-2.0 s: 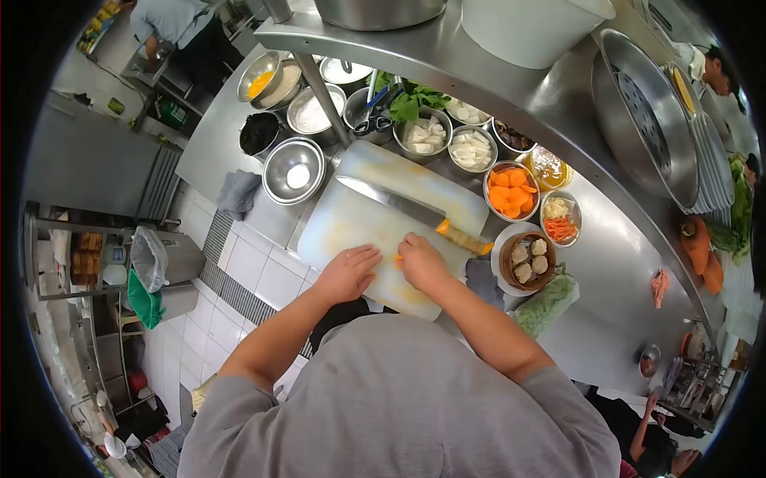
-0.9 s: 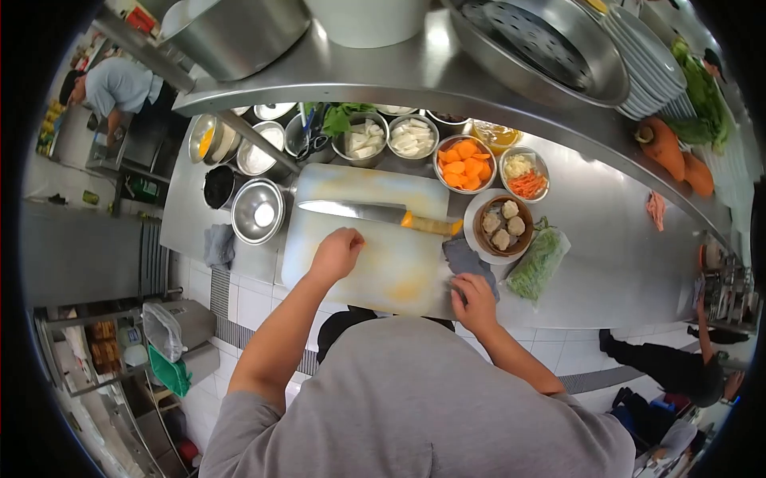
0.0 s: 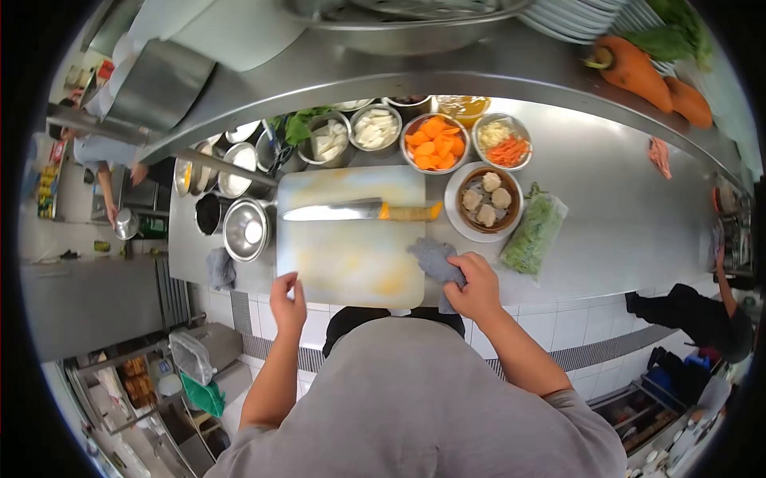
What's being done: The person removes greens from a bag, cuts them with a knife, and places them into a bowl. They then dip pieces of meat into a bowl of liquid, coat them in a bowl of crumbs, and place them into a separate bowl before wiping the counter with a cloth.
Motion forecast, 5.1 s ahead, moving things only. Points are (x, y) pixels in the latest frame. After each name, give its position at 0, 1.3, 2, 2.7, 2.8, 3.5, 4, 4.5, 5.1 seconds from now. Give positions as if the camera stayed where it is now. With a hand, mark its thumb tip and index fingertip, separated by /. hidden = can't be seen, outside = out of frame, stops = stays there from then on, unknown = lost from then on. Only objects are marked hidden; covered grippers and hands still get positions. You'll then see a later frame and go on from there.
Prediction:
large knife with yellow handle: (363, 210) (363, 210) (358, 205) (406, 257) (414, 270) (412, 265) (385, 229) (398, 227) (373, 222)
bunch of leafy greens: (530, 234) (533, 232) (303, 265) (319, 239) (319, 240) (345, 241) (359, 253) (332, 256) (317, 240)
clear plastic bag: (534, 233) (535, 232) (301, 267) (314, 236) (314, 238) (348, 241) (360, 251) (329, 252) (312, 239)
gray cloth: (438, 263) (471, 268) stops
left hand: (297, 278)/(294, 272) (280, 293)/(280, 288) (306, 283)/(304, 244) (333, 257)/(330, 247) (334, 252)/(331, 246) (333, 230)/(319, 205) (345, 252)/(330, 224) (315, 257)/(307, 227) (297, 258)/(303, 255)
right hand: (448, 279)/(447, 255) (535, 237)/(560, 232) (372, 219)/(374, 189) (435, 320)/(440, 306) (442, 333)/(448, 319) (431, 307)/(436, 292) (404, 270)/(408, 255) (417, 265)/(417, 249) (322, 269)/(339, 228)

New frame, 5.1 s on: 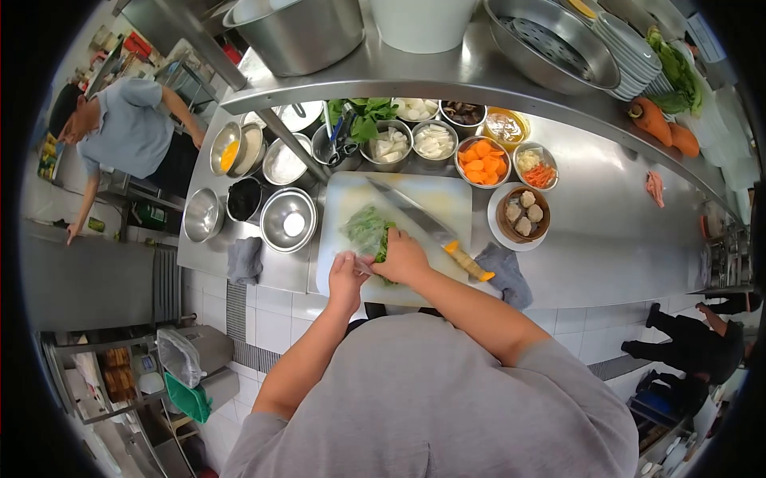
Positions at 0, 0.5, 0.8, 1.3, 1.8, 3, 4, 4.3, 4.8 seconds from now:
bunch of leafy greens: (371, 237) (385, 241) (388, 234) (386, 236) (385, 247) (383, 248) (388, 240) stops
clear plastic bag: (366, 235) (378, 232) (375, 222) (379, 225) (373, 240) (344, 254) (308, 326) (272, 328) (230, 352)
left hand: (351, 251)/(356, 250) (361, 255)/(363, 258) (354, 248)/(358, 251) (370, 270)/(369, 262) (339, 254)/(337, 252) (321, 250)/(324, 248) (284, 325)/(291, 320) (264, 338)/(260, 332) (230, 360)/(227, 356)
right hand: (375, 265)/(394, 227) (371, 254)/(384, 229) (379, 251)/(393, 220) (386, 248)/(383, 232) (394, 253)/(388, 239) (405, 258)/(382, 221) (300, 313)/(307, 314) (274, 316)/(270, 316) (233, 350)/(234, 351)

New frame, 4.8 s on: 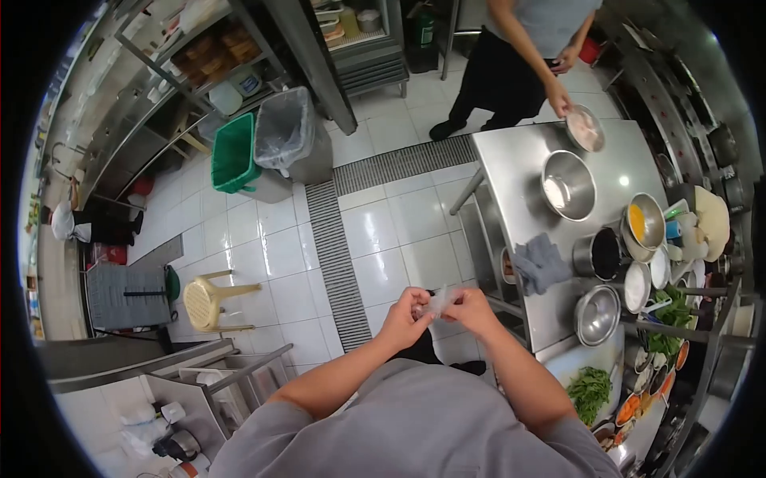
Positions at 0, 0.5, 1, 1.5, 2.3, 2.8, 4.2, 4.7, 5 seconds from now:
large knife with yellow handle: (613, 400) (613, 400) (613, 400) (599, 410) (580, 449) (580, 437) (597, 415) (583, 432) (588, 401)
bunch of leafy greens: (589, 393) (589, 393) (589, 393) (589, 393) (589, 407) (586, 398) (601, 414) (594, 407) (594, 405)
clear plastic bag: (438, 304) (287, 169) hidden hidden hidden hidden hidden hidden hidden
steel mixing bowl: (569, 185) (569, 185) (568, 187) (604, 299) (609, 319) stops
left hand: (430, 311)/(431, 302) (289, 180)/(278, 168) (544, 205)/(548, 189) (573, 313)/(583, 304) (588, 416)/(611, 414) (581, 409)/(599, 396) (585, 410)/(620, 388) (576, 398)/(598, 385) (575, 393)/(598, 381)
right hand: (440, 305)/(440, 306) (457, 303)/(461, 298) (548, 363)/(551, 361) (572, 458)/(584, 457) (544, 466)/(549, 463) (547, 465)/(553, 460) (566, 442)/(567, 443) (551, 462)/(551, 466) (561, 427)/(561, 430)

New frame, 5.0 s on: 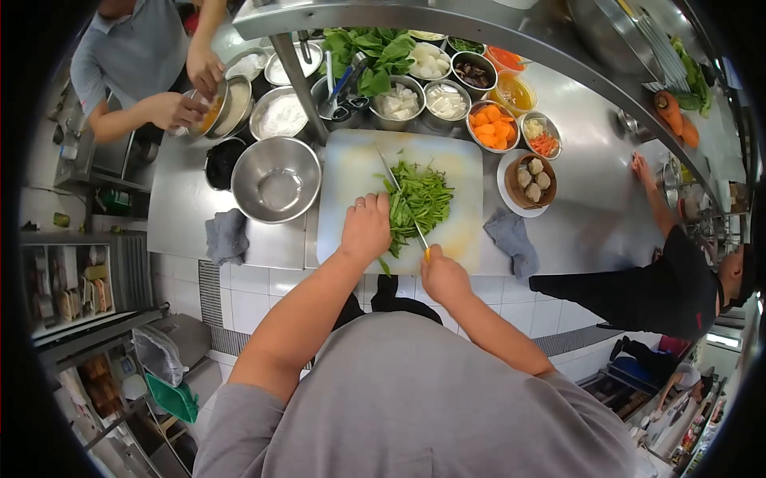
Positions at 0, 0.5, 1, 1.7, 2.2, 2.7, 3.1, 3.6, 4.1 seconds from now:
large knife with yellow handle: (407, 209) (407, 239) (384, 205) (479, 188) (484, 196) stops
bunch of leafy greens: (414, 203) (407, 203) (399, 194) (401, 193) (396, 185) (398, 191) (392, 195) (388, 193) (384, 194)
steel mixing bowl: (276, 179) (276, 179) (276, 179) (276, 179) (274, 179) (263, 205) (171, 309) (130, 409) (97, 426)
left hand: (381, 228)/(376, 192) (380, 234)/(367, 203) (375, 232)/(363, 202) (377, 218)/(393, 197) (247, 199)/(234, 200) (224, 220)/(219, 234) (169, 335)/(173, 344) (143, 422)/(149, 430) (112, 442)/(115, 445)
right hand: (423, 258)/(435, 255) (439, 294)/(452, 288) (412, 256)/(424, 249) (492, 239)/(506, 222) (367, 237)/(355, 197) (381, 217)/(374, 184) (377, 214)/(369, 182) (372, 208)/(365, 178) (363, 208)/(364, 178)

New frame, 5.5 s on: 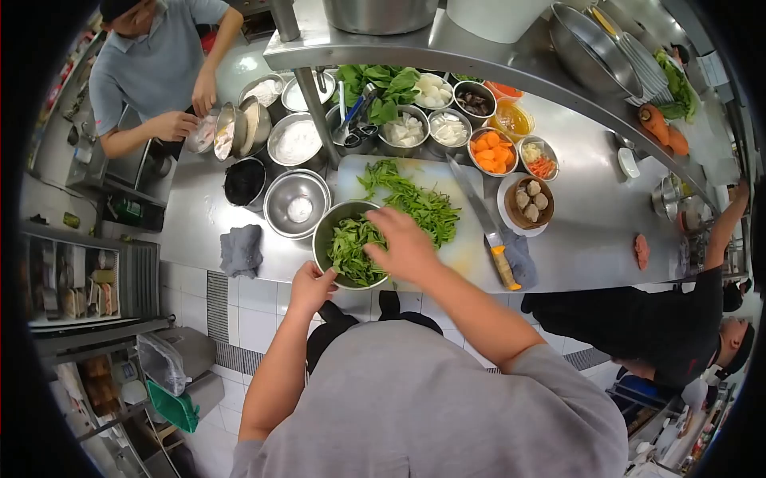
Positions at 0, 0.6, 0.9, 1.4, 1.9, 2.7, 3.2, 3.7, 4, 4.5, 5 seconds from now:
bunch of leafy greens: (401, 215) (375, 236) (366, 245) (354, 262) (351, 266) (333, 286) (338, 277) (326, 316) (331, 333) (363, 317) (360, 313)
steel mixing bowl: (356, 245) (358, 244) (352, 245) (352, 258) (349, 263) (330, 282) (343, 274) (323, 315) (331, 333) (366, 314) (362, 311)
left hand: (334, 270)/(328, 271) (344, 261)/(338, 257) (326, 263)/(318, 252) (321, 279)/(320, 266) (318, 283)/(313, 269) (302, 302)/(299, 290) (316, 294)/(311, 276) (300, 336)/(294, 321) (309, 350)/(303, 336) (338, 320)/(337, 307) (332, 315)/(330, 301)
right hand: (368, 249)/(372, 212) (427, 239)/(421, 214) (383, 265)/(371, 231) (376, 188)/(382, 159) (369, 208)/(369, 183) (381, 234)/(377, 220) (339, 284)/(336, 249) (382, 213)/(399, 169) (359, 237)/(344, 201) (362, 314)/(347, 288) (369, 311)/(357, 270)

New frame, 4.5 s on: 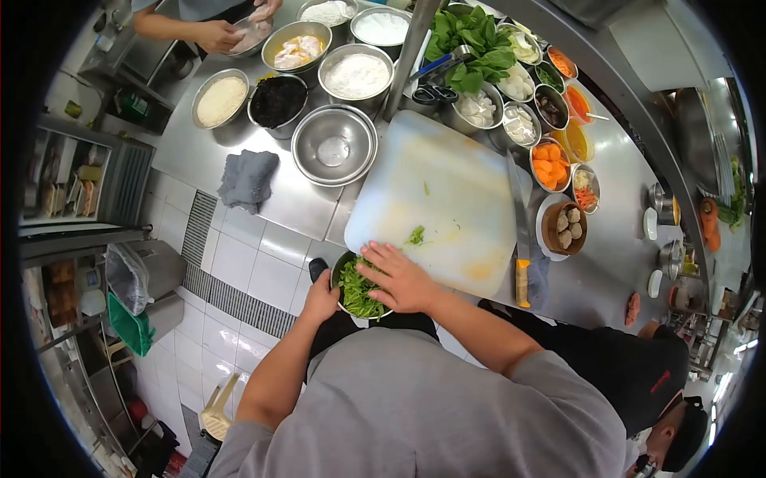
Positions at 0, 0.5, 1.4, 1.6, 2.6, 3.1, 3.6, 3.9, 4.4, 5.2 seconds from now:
bunch of leafy greens: (361, 288) (361, 284) (363, 282) (361, 283) (320, 290) (245, 261) (175, 177) (176, 160) (176, 165) (176, 156)
steel mixing bowl: (365, 284) (362, 281) (365, 281) (362, 280) (321, 288) (245, 260) (175, 177) (176, 159) (177, 164) (176, 155)
left hand: (335, 285)/(337, 269) (332, 279)/(332, 262) (330, 282)/(329, 265) (328, 281)/(327, 264) (292, 304)/(289, 287) (224, 285)/(221, 268) (161, 202)/(162, 193) (159, 182)/(162, 175) (157, 183)/(158, 183) (158, 173)/(159, 171)
right hand: (374, 291)/(365, 258) (381, 290)/(382, 241) (393, 249)/(410, 201) (381, 270)/(394, 221) (330, 293)/(318, 283) (347, 245)/(344, 235) (313, 39)/(327, 21) outside outside/(433, 3) (430, 5)/(435, 8)

